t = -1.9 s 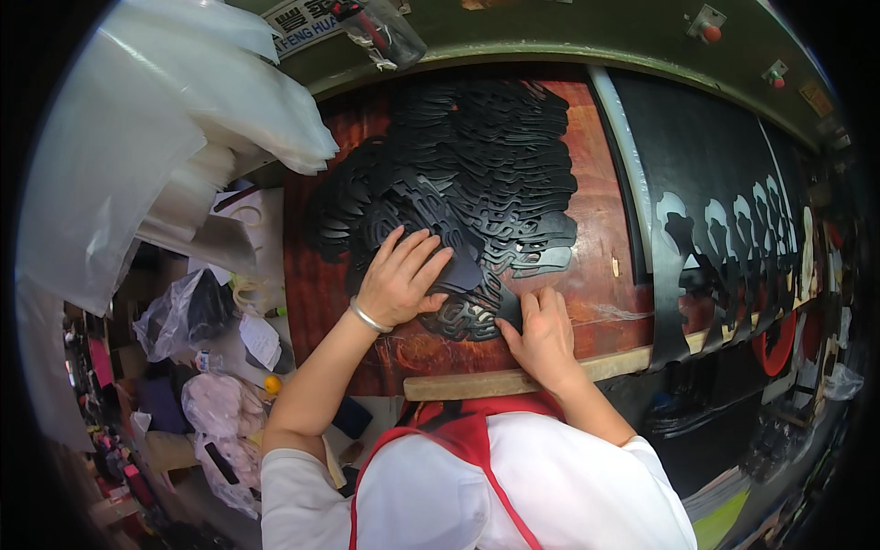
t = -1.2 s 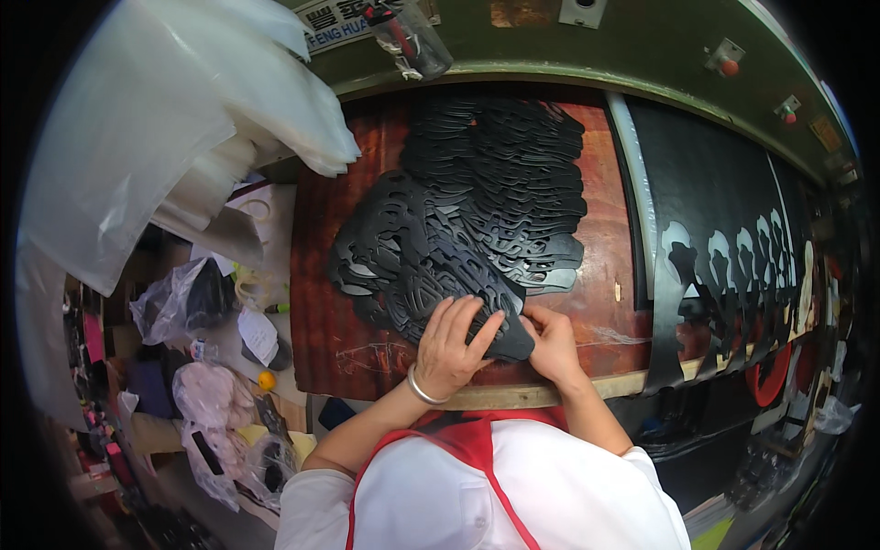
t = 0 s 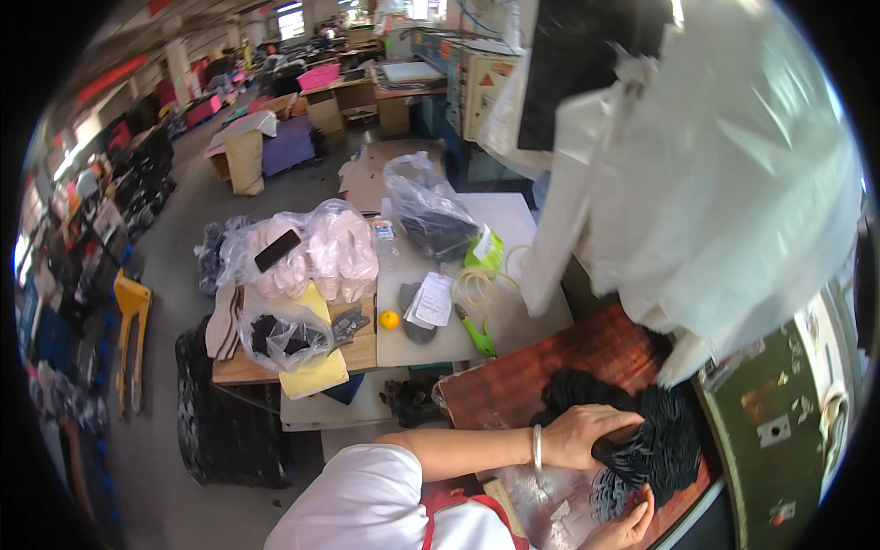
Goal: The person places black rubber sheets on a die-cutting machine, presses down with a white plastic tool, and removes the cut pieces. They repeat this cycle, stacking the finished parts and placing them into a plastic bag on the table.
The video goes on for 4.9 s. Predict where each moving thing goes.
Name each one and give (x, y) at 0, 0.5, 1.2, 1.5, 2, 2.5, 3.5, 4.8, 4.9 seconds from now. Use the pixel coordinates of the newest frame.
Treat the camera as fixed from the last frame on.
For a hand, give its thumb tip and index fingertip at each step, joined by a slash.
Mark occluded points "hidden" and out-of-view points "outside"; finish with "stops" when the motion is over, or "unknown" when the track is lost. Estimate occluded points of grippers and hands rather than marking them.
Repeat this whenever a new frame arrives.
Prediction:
stack of black cut rubber pieces: (598, 419) (374, 337) (171, 326) (218, 322) (247, 308) (283, 345) (267, 342) (257, 311) (258, 311)
clear plastic bag: (286, 337) (286, 337) (286, 337) (289, 330) (304, 330) (305, 335) (307, 354) (265, 323) (266, 323)
left hand: (606, 463)/(636, 416) (366, 370)/(383, 313) (171, 336)/(156, 313) (203, 329)/(194, 318) (258, 323)/(252, 304) (326, 377)/(320, 336) (256, 349)/(257, 351) (207, 326)/(205, 301) (204, 330)/(200, 298)
right hand: (641, 501)/(642, 491) (566, 426)/(563, 417) (308, 355)/(321, 317) (290, 377)/(291, 349) (328, 329)/(327, 323) (329, 335)/(327, 337) (287, 362)/(289, 345) (298, 285)/(300, 283) (294, 292)/(299, 287)

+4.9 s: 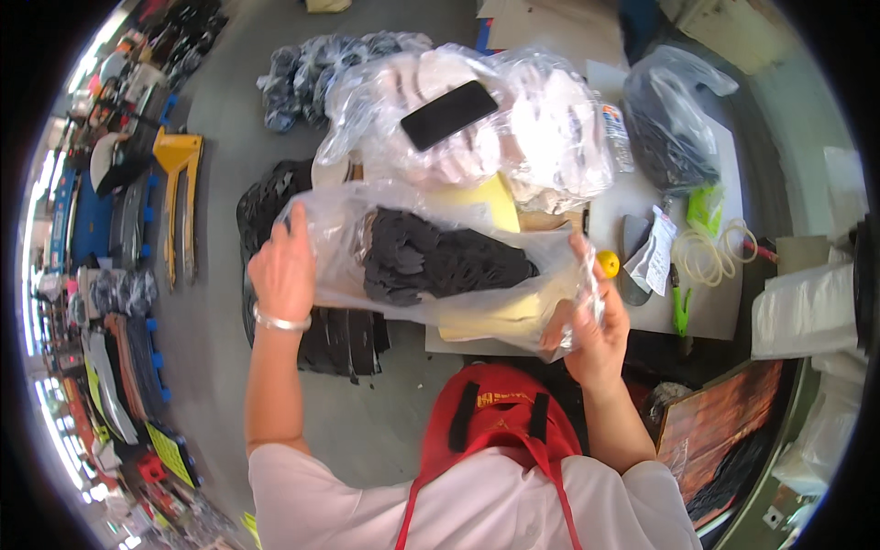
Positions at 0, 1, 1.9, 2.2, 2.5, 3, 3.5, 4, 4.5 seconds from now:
stack of black cut rubber pieces: (440, 258) hidden hidden hidden hidden hidden (476, 276) stops
stack of black cut rubber pieces: (737, 471) (737, 471) (743, 460) (743, 470) (764, 477) (759, 503) (562, 549) (347, 480) (385, 510)
green-handled tool: (681, 308) (681, 308) (681, 308) (681, 308) (681, 308) (681, 308) (681, 308) (674, 289) (662, 279)
left hand: (306, 258)/(293, 206) (660, 509)/(687, 516) (715, 484)/(739, 488) (712, 492)/(733, 494) (750, 497)/(779, 483) unknown
right hand: (585, 304)/(570, 266) (663, 533)/(661, 526) (729, 493)/(728, 483) (729, 499)/(728, 489) (728, 522)/(730, 515) outside/(784, 516) outside/(660, 535) (664, 315)/(669, 316) (669, 287)/(658, 291)

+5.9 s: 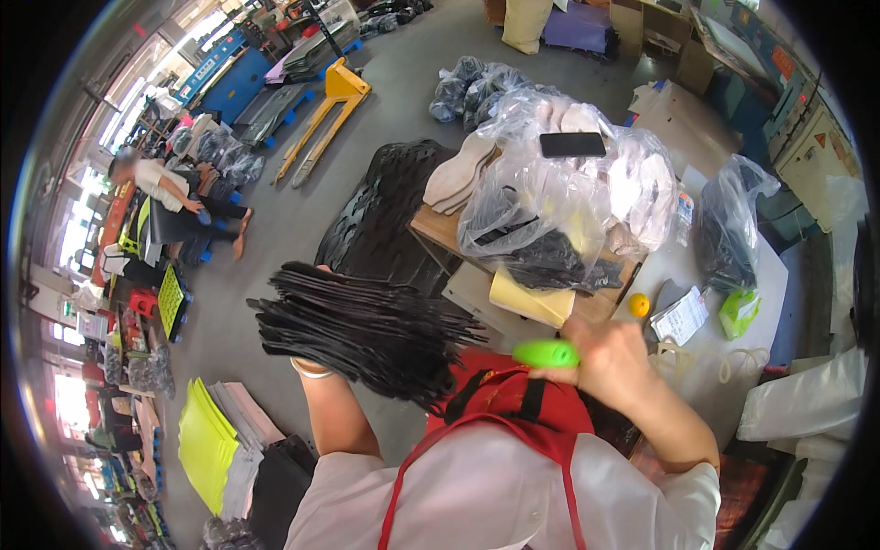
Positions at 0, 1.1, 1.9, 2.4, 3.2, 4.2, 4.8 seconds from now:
stack of black cut rubber pieces: (364, 333) (368, 247) (416, 199) (477, 176) (442, 164) (516, 242) (542, 242)
clear plastic bag: (529, 231) (529, 231) (536, 224) (536, 244) (504, 207) (531, 225) (553, 217)
green-handled tool: (546, 355) (691, 329) stops
left hand: (315, 291)/(319, 269) (357, 297)/(270, 236) (372, 218)/(347, 163) (454, 151)/(442, 135) (434, 163)/(396, 145) (521, 253)/(531, 228) (555, 284)/(572, 233)
right hand: (540, 369)/(578, 339) (597, 234)/(609, 213) (601, 301)/(609, 288) (584, 292)/(585, 288) (556, 262)/(571, 222) (607, 235)/(617, 214) (637, 199)/(645, 185)

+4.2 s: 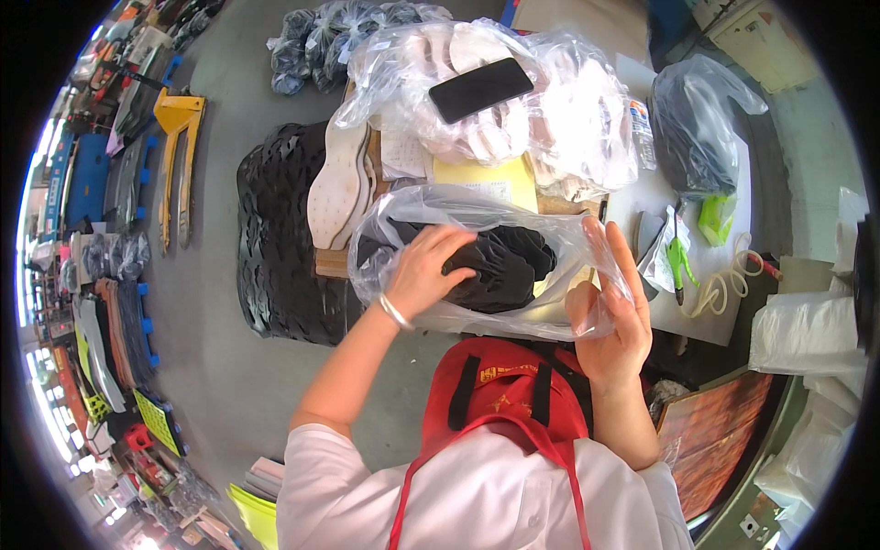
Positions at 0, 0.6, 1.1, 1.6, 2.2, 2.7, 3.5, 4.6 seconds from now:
stack of black cut rubber pieces: (461, 268) (482, 227) (481, 237) (481, 237) (481, 237) hidden hidden hidden
clear plastic bag: (481, 264) (501, 226) (495, 240) (522, 287) (504, 290) stops
left hand: (470, 273)/(471, 236) (516, 270)/(515, 199) (442, 269)/(455, 219) (352, 270)/(344, 256) (408, 291)/(401, 266) (637, 513)/(646, 517) (672, 510)/(681, 497) (637, 536)/(653, 530)
right hand: (614, 289)/(607, 224) (646, 216)/(637, 164) (621, 258)/(642, 195) (630, 294)/(663, 240) (586, 547)/(597, 538) outside outside outside

